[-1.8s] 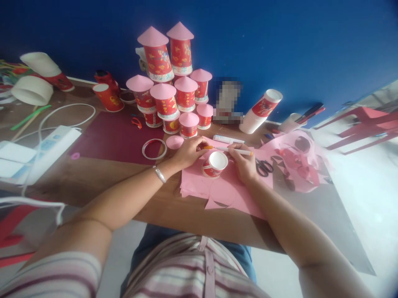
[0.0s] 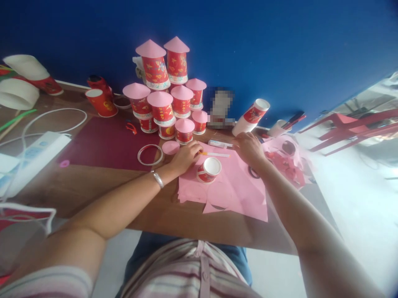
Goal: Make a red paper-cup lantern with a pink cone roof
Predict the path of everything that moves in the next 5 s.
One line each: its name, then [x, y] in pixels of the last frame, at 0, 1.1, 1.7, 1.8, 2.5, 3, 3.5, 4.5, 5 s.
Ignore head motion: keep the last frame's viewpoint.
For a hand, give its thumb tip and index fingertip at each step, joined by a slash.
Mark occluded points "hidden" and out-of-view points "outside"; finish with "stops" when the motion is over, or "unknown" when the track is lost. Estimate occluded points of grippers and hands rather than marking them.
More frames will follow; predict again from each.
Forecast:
red patterned paper cup: [210, 170] [210, 170] [210, 170] [210, 170] [210, 170] [210, 170] [210, 170] [201, 155] [201, 154]
white marker with teal end: [223, 144] [224, 137] [221, 123] [220, 123] [236, 127] [240, 138] [240, 142] [241, 168] [234, 181]
teal marker cap: [211, 142] [202, 149] [201, 153] [202, 153] [202, 153] [202, 151] hidden hidden hidden
right hand: [234, 145]/[231, 145] [231, 137]/[227, 140] [227, 127]/[224, 112] [226, 127]/[223, 112] [232, 133]/[232, 123] [231, 147]/[232, 136] [233, 149]/[233, 135] [227, 161]/[224, 157] [219, 177]/[217, 178]

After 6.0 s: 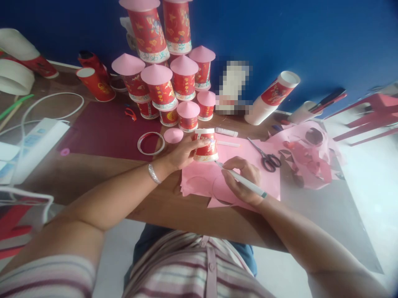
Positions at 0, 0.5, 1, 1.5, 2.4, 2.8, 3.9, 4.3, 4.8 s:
white marker with teal end: [243, 180] [242, 183] [236, 187] [240, 183] [239, 187] [237, 185] stops
right hand: [223, 168]/[225, 171] [221, 173]/[221, 173] [216, 178]/[214, 178] [219, 173]/[221, 172] [219, 172]/[217, 174] stops

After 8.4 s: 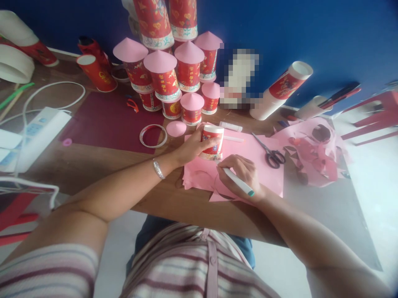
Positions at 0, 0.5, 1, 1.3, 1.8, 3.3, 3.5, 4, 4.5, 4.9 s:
white marker with teal end: [238, 180] [239, 179] [240, 178] [240, 179] [240, 182] [236, 188] [241, 183] [244, 173] stops
right hand: [220, 164]/[220, 171] [220, 165]/[219, 169] [222, 163]/[222, 170] [223, 163]/[223, 170] [221, 166]/[220, 171] [218, 172]/[217, 178] [221, 168]/[220, 173] [222, 164]/[223, 167] [222, 162]/[223, 166] [225, 162]/[225, 166]

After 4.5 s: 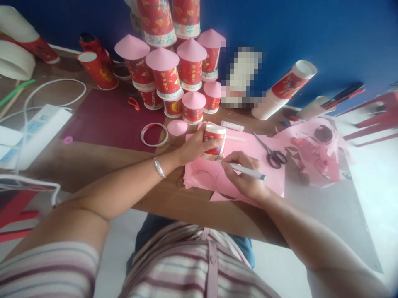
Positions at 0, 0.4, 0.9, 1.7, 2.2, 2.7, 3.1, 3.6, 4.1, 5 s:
white marker with teal end: [245, 170] [247, 171] [247, 176] [239, 189] [240, 186] [245, 183] [243, 181] stops
right hand: [223, 162]/[225, 165] [226, 161]/[227, 165] [225, 165]/[226, 169] [219, 175]/[218, 178] [220, 173]/[220, 176] [226, 165]/[224, 170] [225, 163]/[224, 168] stops

